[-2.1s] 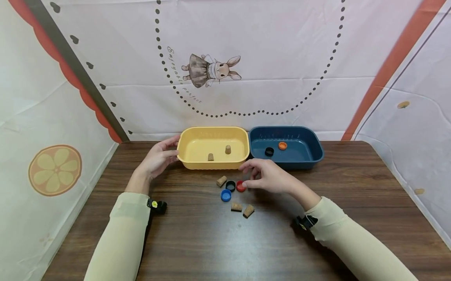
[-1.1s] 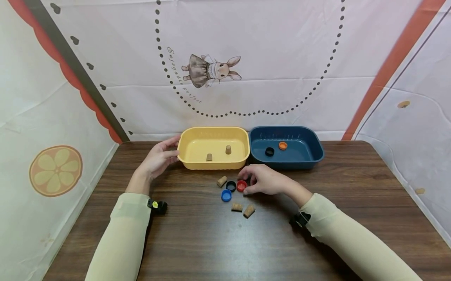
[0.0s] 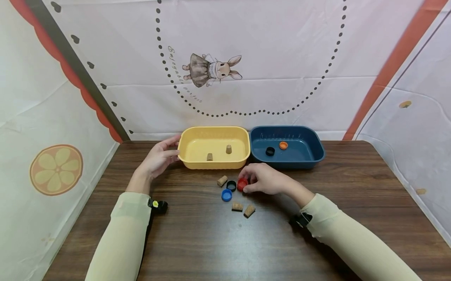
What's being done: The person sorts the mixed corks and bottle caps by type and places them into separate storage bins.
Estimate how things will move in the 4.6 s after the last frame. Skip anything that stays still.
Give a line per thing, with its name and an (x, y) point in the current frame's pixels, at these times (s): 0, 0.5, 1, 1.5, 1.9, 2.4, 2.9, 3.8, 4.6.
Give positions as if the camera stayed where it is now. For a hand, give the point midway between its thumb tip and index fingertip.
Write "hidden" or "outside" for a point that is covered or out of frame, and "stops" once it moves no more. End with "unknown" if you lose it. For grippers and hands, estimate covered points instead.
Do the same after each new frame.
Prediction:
red bottle cap: (242, 184) (245, 176) (256, 162) (269, 151) (280, 145) (290, 145) (292, 148) (293, 154) (293, 154)
right hand: (238, 186) (241, 178) (253, 163) (266, 153) (277, 148) (287, 148) (289, 149) (284, 145) (269, 159)

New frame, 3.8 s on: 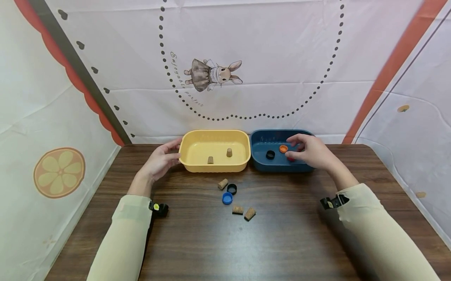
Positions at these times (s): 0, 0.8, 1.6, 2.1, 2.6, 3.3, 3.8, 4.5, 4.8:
brown cork: (250, 213) (250, 213) (250, 213) (250, 213) (249, 213) (251, 208) (250, 188) (242, 161) (233, 155)
right hand: (284, 148) (269, 161) (253, 192) (247, 209) (248, 214) (250, 209) (248, 190) (241, 162) (233, 156)

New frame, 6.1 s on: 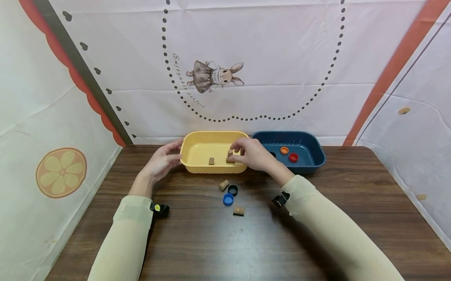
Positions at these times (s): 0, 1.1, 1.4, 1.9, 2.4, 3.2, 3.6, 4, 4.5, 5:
brown cork: (239, 211) (239, 211) (239, 211) (239, 211) (238, 211) (241, 196) (241, 184) (241, 169) (240, 155) (240, 144)
right hand: (226, 155) (234, 182) (236, 193) (235, 209) (235, 213) (238, 198) (237, 186) (237, 171) (237, 157) (236, 146)

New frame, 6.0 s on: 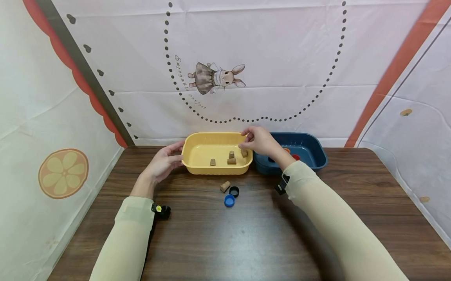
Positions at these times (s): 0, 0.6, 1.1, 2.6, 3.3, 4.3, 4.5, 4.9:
black bottle cap: (234, 191) (234, 191) (234, 191) (234, 191) (234, 191) (236, 187) (238, 183) (243, 174)
right hand: (238, 141) (237, 149) (235, 162) (232, 192) (230, 193) (233, 188) (234, 185) (240, 176)

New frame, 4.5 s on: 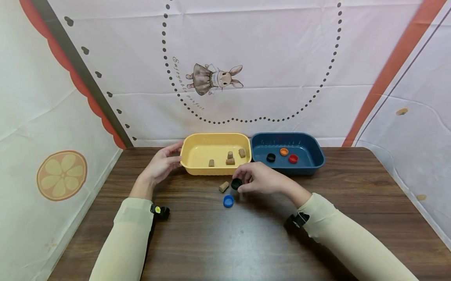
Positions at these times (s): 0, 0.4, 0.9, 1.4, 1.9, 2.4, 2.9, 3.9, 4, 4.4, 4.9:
black bottle cap: (236, 183) (242, 174) (253, 164) (267, 156) (279, 152) (280, 162) stops
right hand: (233, 185) (239, 176) (250, 165) (263, 157) (276, 153) (282, 153) (280, 151) (260, 160) (257, 163) (245, 175) (233, 189)

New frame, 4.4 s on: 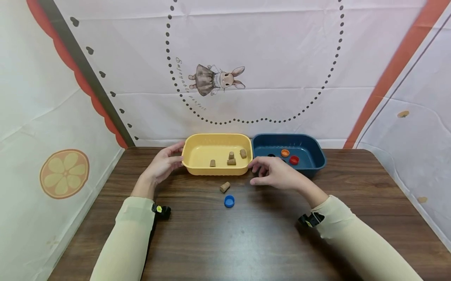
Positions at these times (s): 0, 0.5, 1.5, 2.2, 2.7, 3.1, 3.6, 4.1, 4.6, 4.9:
blue bottle cap: (229, 201) (229, 201) (229, 201) (229, 200) (232, 192) (239, 180) (253, 159) (266, 148) (274, 142) (275, 143)
right hand: (246, 176) (234, 189) (224, 203) (224, 203) (227, 194) (234, 181) (249, 160) (262, 148) (270, 142) (271, 142)

